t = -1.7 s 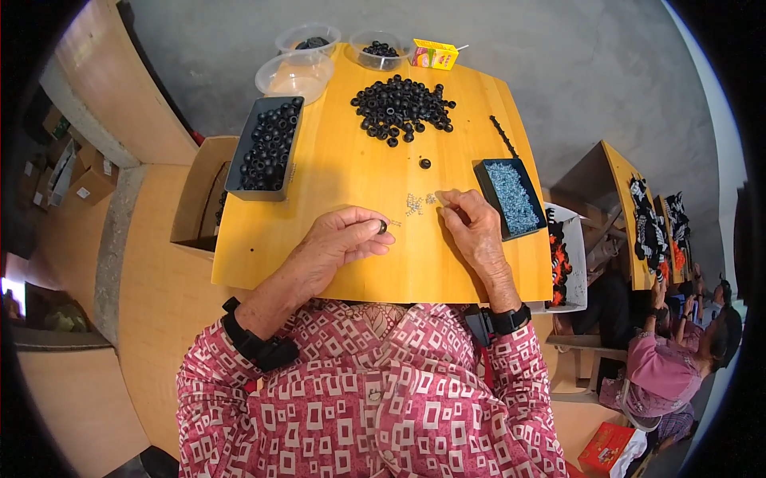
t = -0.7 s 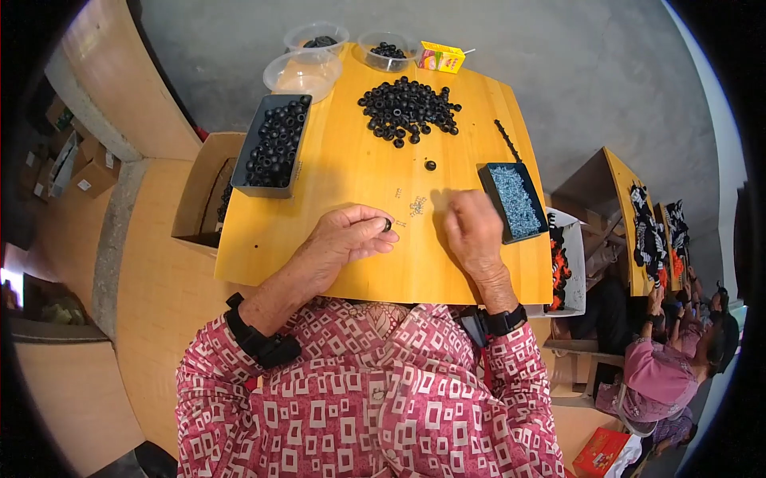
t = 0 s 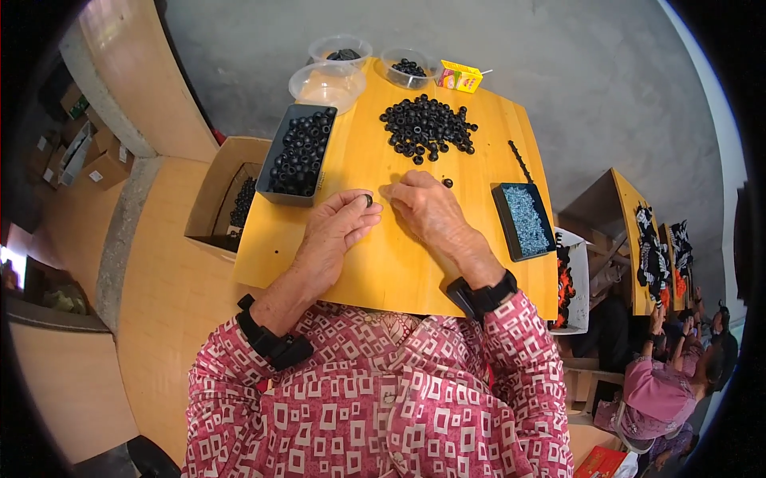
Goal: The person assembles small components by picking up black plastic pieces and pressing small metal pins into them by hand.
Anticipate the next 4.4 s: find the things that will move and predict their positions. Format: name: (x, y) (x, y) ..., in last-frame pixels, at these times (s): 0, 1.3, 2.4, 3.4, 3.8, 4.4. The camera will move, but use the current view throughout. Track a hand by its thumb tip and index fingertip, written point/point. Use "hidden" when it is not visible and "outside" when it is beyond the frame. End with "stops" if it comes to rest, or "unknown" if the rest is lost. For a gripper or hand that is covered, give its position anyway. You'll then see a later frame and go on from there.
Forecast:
round black plastic bead: (367, 201) hidden hidden (393, 251) (405, 246) (414, 249)
small metal spring pin: hidden hidden (413, 250) (424, 233) (429, 240) (428, 247)
left hand: (361, 196)/(368, 196) (401, 244)/(407, 244) (403, 248)/(407, 248) (398, 238)/(414, 239) (405, 243)/(416, 232) (407, 254)/(414, 239)
right hand: (402, 199)/(394, 189) (418, 250)/(420, 240) (419, 255)/(418, 244) (430, 244)/(432, 236) (438, 249)/(439, 241) (437, 257)/(438, 245)

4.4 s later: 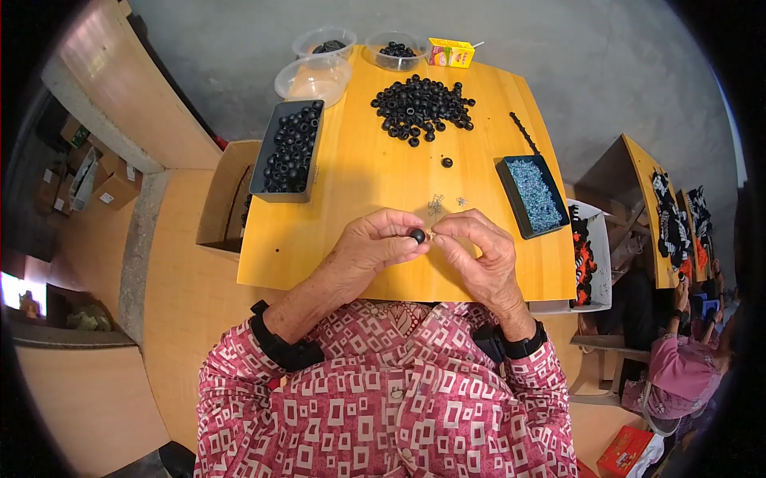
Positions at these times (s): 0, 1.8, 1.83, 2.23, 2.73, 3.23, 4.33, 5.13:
round black plastic bead: (416, 235) (416, 239) (416, 237) (420, 241) (417, 231) (416, 224) (415, 220) (409, 218)
left hand: (410, 241)/(417, 225) (413, 245)/(419, 230) (413, 243)/(419, 229) (415, 242)/(419, 231) (412, 233)/(417, 223) (410, 227)/(417, 217) (409, 223)/(414, 215) (402, 218)/(407, 209)
right hand: (441, 242)/(441, 230) (431, 252)/(429, 238) (432, 251)/(431, 237) (430, 252)/(430, 237) (470, 159)/(473, 147) (438, 118)/(435, 112) (448, 129)/(444, 124) (441, 121)/(440, 116)

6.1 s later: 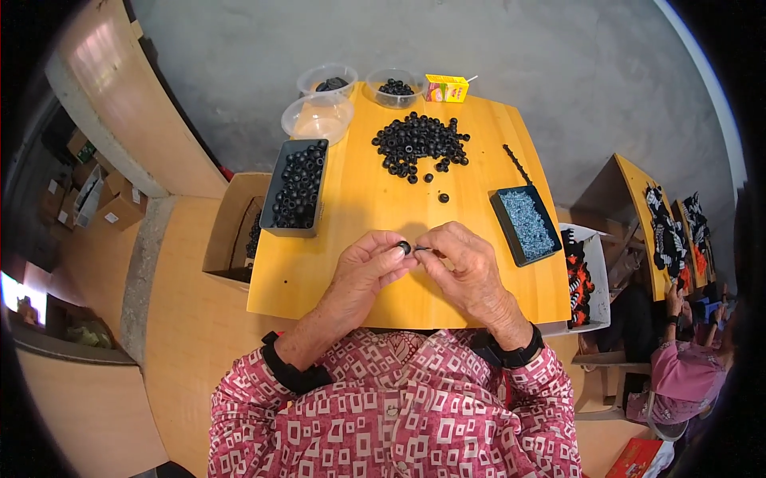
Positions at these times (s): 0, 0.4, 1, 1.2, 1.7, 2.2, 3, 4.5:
round black plastic bead: (403, 247) (405, 248) (407, 250) (408, 250) (408, 249) (407, 250) (423, 267) (423, 276)
small black plastic plunger: (423, 249) (417, 249) (420, 251) (420, 254) (418, 259) (417, 260) (435, 263) (430, 274)
left hand: (398, 252)/(402, 240) (399, 253)/(403, 243) (400, 251)/(405, 243) (402, 252)/(407, 244) (405, 253)/(404, 240) (407, 259)/(407, 244) (416, 271)/(427, 261) (419, 278)/(426, 273)
right hand: (426, 255)/(428, 249) (422, 256)/(420, 244) (424, 261)/(426, 251) (425, 261)/(425, 249) (422, 268)/(423, 257) (420, 269)/(422, 258) (441, 270)/(441, 257) (435, 281)/(430, 273)

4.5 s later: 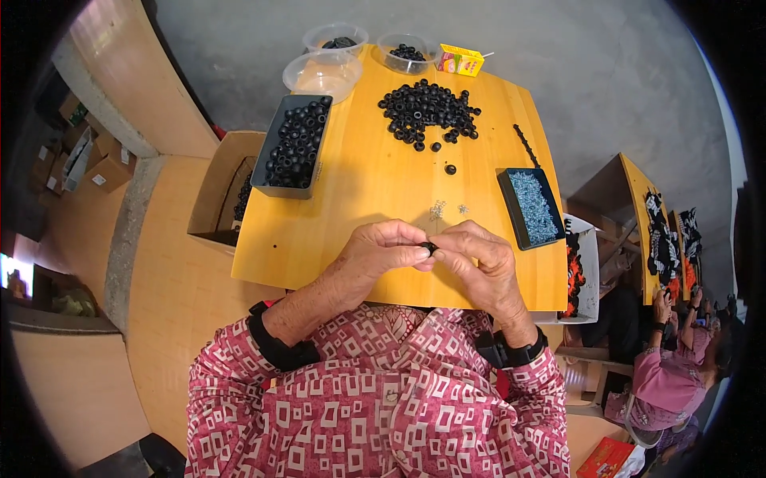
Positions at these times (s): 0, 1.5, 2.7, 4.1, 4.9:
round black plastic bead: (426, 249) (435, 249) (436, 257) (441, 260) (444, 263)
small black plastic plunger: (434, 247) hidden hidden (447, 255) (449, 258)
left hand: (422, 251)/(428, 246) (428, 251)/(437, 247) (431, 262)/(436, 263) (435, 261)/(441, 261) (436, 263)/(442, 264)
right hand: (439, 256)/(435, 247) (435, 261)/(443, 237) (433, 264)/(447, 246) (435, 270)/(448, 246) (437, 273)/(452, 248)

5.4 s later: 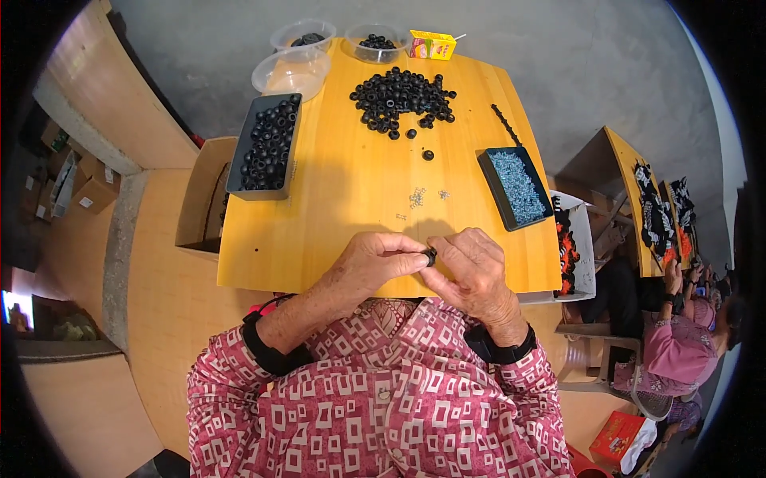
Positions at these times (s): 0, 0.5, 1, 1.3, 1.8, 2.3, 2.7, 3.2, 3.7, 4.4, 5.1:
round black plastic bead: (429, 257) (427, 265) (439, 259) (444, 256) (420, 251) (180, 144) hidden hidden hidden hidden hidden
round black plastic bead: (427, 154) (427, 154) (427, 154) (427, 154) (427, 154) (427, 154) (427, 154) (427, 154) (427, 154) (431, 159) (413, 250)
left hand: (424, 260)/(428, 261) (422, 268)/(427, 268) (420, 252)/(428, 259) (417, 247)/(426, 251) (416, 255)/(423, 242) (179, 152)/(181, 132) (187, 175)/(187, 165) (316, 207)/(328, 197) (383, 266)/(391, 262) (398, 224)/(408, 222) (404, 245)/(406, 241)
right hand: (427, 263)/(438, 245) (424, 269)/(436, 259) (429, 258)/(444, 255) (431, 257)/(449, 245) (419, 260)/(429, 230) (440, 246)/(438, 225) (431, 249)/(430, 234) (424, 247)/(424, 234) (431, 229)/(434, 221) (428, 168)/(435, 164) (415, 259)/(424, 246)

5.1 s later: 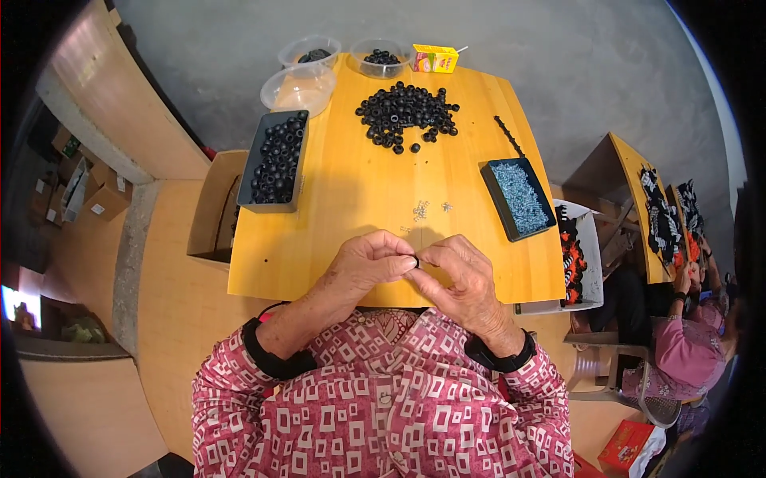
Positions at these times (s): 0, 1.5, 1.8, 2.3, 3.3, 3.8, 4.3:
round black plastic bead: (415, 261) hidden hidden hidden hidden (381, 245) (397, 250)
small metal spring pin: hidden hidden (404, 247) (403, 244) (409, 242) (423, 234) (430, 236)
left hand: (407, 256)/(410, 252) (396, 241)/(401, 248) (397, 246)/(399, 251) (394, 245)/(395, 248) (396, 238)/(403, 252) (397, 241)/(412, 229) (409, 262)/(418, 243)
right hand: (418, 269)/(426, 257) (409, 250)/(407, 238) (409, 254)/(408, 241) (413, 250)/(414, 239) (417, 249)/(416, 238) (431, 242)/(431, 232) (439, 243)/(440, 234)

